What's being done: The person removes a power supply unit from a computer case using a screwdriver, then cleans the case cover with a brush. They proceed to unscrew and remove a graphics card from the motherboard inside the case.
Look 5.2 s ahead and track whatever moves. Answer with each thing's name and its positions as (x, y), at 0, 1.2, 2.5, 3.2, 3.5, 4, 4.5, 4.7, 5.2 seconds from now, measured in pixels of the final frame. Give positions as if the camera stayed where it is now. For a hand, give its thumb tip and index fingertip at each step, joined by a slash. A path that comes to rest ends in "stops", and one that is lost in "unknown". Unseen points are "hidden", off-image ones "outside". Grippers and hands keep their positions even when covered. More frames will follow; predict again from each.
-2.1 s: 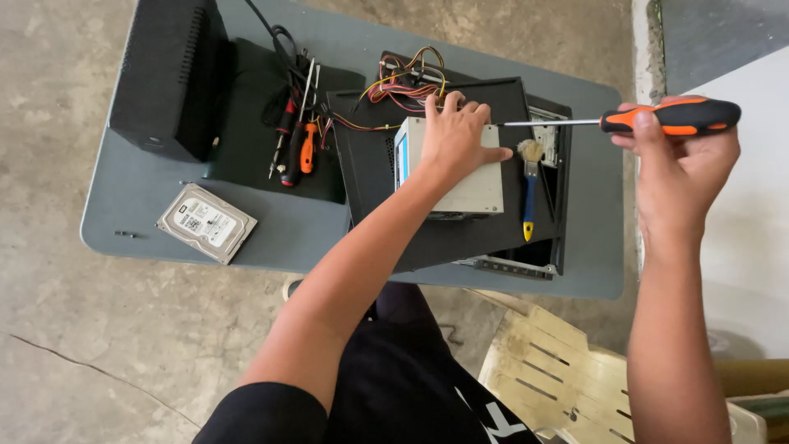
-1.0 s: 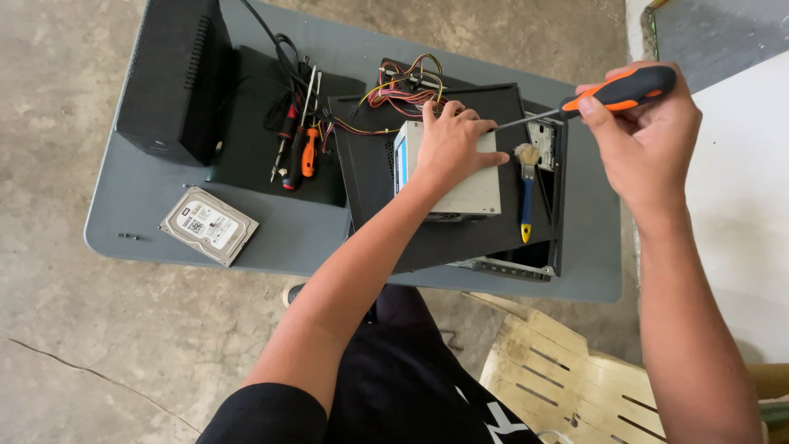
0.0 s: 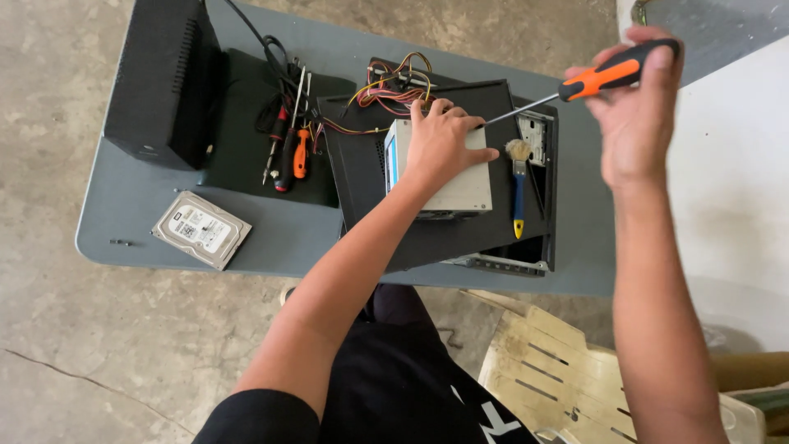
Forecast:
large orange and black screwdriver: (577, 88) (583, 107) (579, 105) (580, 113) (578, 114) (586, 113) (580, 114) (576, 117) (552, 139)
right hand: (662, 55)/(632, 42) (625, 78)/(682, 123) (589, 98)/(617, 117) (597, 128)/(604, 108) (589, 90)/(647, 128) (595, 115)/(615, 124) (591, 120)/(604, 120) (586, 124)/(599, 122) (563, 150)/(583, 138)

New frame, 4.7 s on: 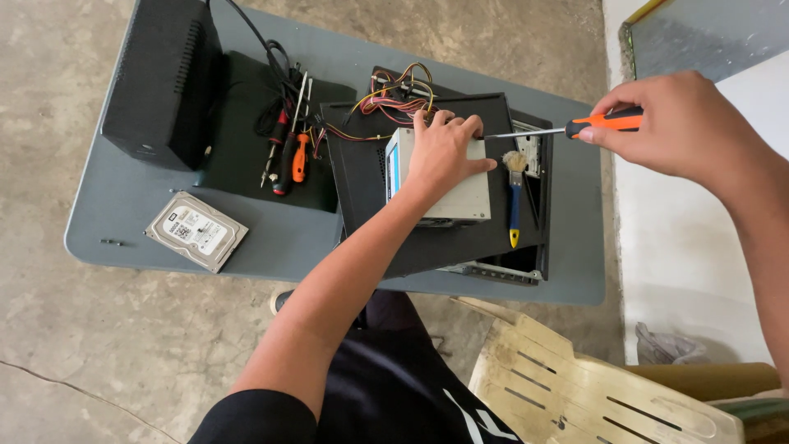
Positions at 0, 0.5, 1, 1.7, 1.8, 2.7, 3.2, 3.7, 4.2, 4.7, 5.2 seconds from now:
large orange and black screwdriver: (574, 128) (552, 149) (567, 148) (564, 136) (567, 141) (568, 167) (566, 136) (560, 135) (550, 137) (596, 197) (511, 188)
grey power supply unit with cables: (450, 190) (450, 190) (450, 190) (450, 190) (450, 190) (450, 190) (450, 190) (450, 190) (450, 190) (450, 190) (442, 175)
left hand: (496, 166)/(473, 139) (494, 169)/(474, 140) (493, 170)/(475, 140) (493, 169)/(474, 139) (494, 169)/(475, 139) (495, 168)/(475, 139) (493, 167)/(477, 138) (494, 167)/(479, 136) (495, 166)/(479, 136) (419, 170)/(370, 141) (443, 207)/(390, 167)
right hand: (584, 135)/(597, 134) (562, 160)/(581, 149) (575, 163)/(587, 140) (565, 142)/(593, 140) (576, 165)/(592, 139) (555, 174)/(580, 172) (574, 150)/(577, 143) (554, 152)/(577, 143) (562, 136)/(596, 166) (580, 201)/(578, 216) (482, 205)/(492, 203)

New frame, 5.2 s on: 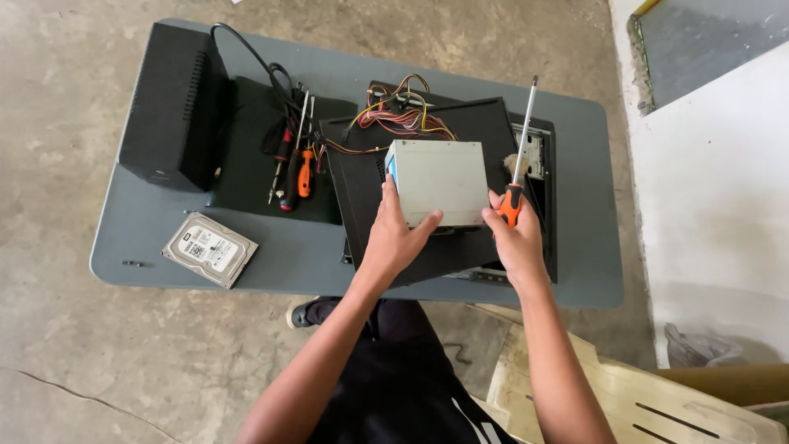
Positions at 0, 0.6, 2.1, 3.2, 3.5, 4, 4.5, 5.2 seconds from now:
large orange and black screwdriver: (514, 191) (527, 227) (525, 298) hidden hidden hidden hidden hidden
grey power supply unit with cables: (438, 183) (435, 194) (140, 285) (355, 104) (407, 111) (401, 101) (413, 106) (417, 110)
black vented case cover: (444, 247) (444, 247) (444, 247) (515, 236) (499, 251) (453, 277) (475, 255) (481, 248)
blue and yellow paintbrush: (512, 165) (512, 165) (512, 165) (613, 301) (590, 315) (583, 287) (603, 234) (626, 216)
left hand: (441, 213)/(389, 177) (407, 202)/(391, 187) outside (308, 105)/(314, 103) (378, 96)/(365, 106) (368, 97)/(374, 109) (398, 113)/(378, 132) (396, 201)/(367, 180)
right hand: (483, 209)/(494, 207) (485, 238)/(502, 245) (569, 208)/(576, 205) (594, 299)/(575, 324) (572, 313)/(550, 329) (562, 290)/(550, 316) (581, 236)/(583, 263) (600, 228)/(610, 232)

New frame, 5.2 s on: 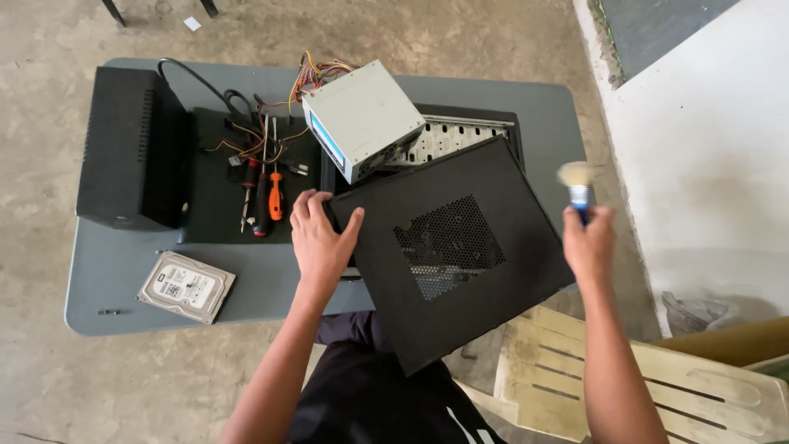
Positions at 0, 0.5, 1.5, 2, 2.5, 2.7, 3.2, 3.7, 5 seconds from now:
blue and yellow paintbrush: (579, 202) (456, 263) (501, 292) (461, 343) (566, 244) (447, 334) (545, 212) (470, 210) (397, 313)
right hand: (571, 212)/(582, 213) (489, 276)/(483, 275) (514, 322)/(520, 331) (511, 345)/(504, 353) (554, 280)/(561, 287) (495, 340)/(496, 338) (542, 253)/(541, 256) (488, 247)/(487, 245) (433, 275)/(444, 276)

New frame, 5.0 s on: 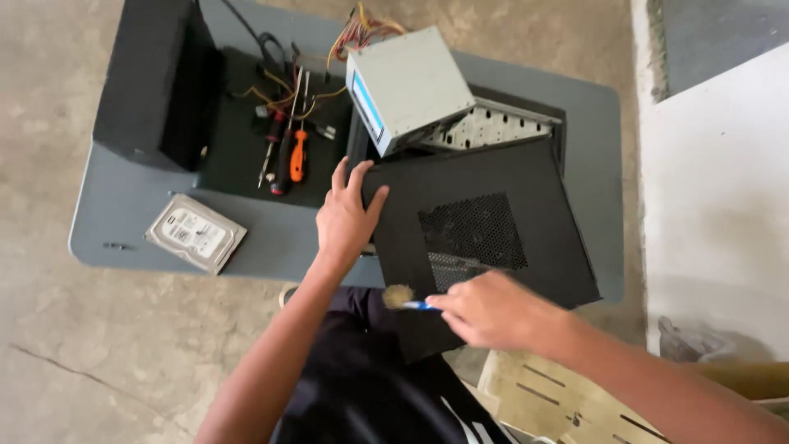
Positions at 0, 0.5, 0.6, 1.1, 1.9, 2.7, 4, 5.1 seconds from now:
blue and yellow paintbrush: (415, 302) (419, 192) (400, 195) (415, 321) (435, 279) (512, 171) (520, 192) (519, 173)
left hand: (385, 193)/(371, 167) (371, 190)/(372, 165) (370, 189)/(364, 155) (370, 185)/(347, 161) (371, 189)/(348, 165) (404, 235)/(374, 165) stops
right hand: (459, 269)/(470, 272) (441, 215)/(437, 217) (425, 222)/(429, 222) (458, 326)/(443, 324) (458, 274)/(459, 271) (534, 183)/(526, 185) (537, 219)/(532, 213) (520, 199)/(515, 200)

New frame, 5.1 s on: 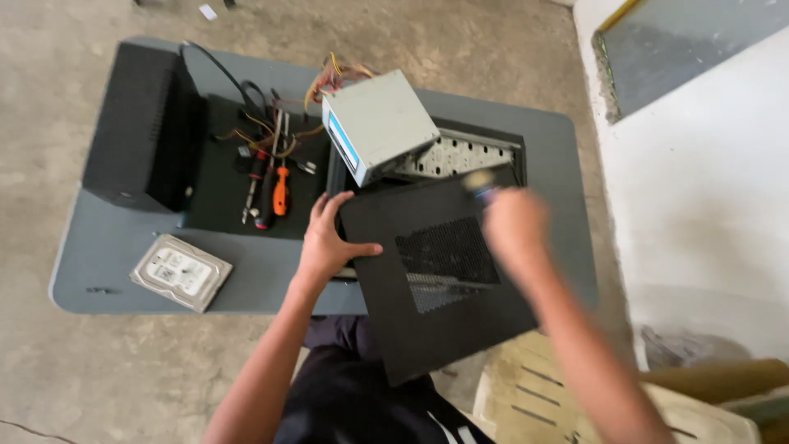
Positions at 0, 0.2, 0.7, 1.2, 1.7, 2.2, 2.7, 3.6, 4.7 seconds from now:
blue and yellow paintbrush: (486, 192) (381, 251) (403, 222) (435, 223) (568, 297) (601, 312) (530, 294) (545, 304) (490, 236)
left hand: (382, 255)/(353, 195) (379, 252)/(352, 192) (346, 211)/(322, 185) (349, 209)/(328, 197) (372, 224)/(327, 190) stops
right hand: (489, 216)/(485, 217) (401, 263)/(393, 252) (426, 245)/(416, 238) (457, 255)/(451, 246) (568, 318)/(578, 330) (591, 339)/(596, 341) (545, 319)/(538, 312) (553, 347)/(546, 333) (496, 268)/(495, 274)

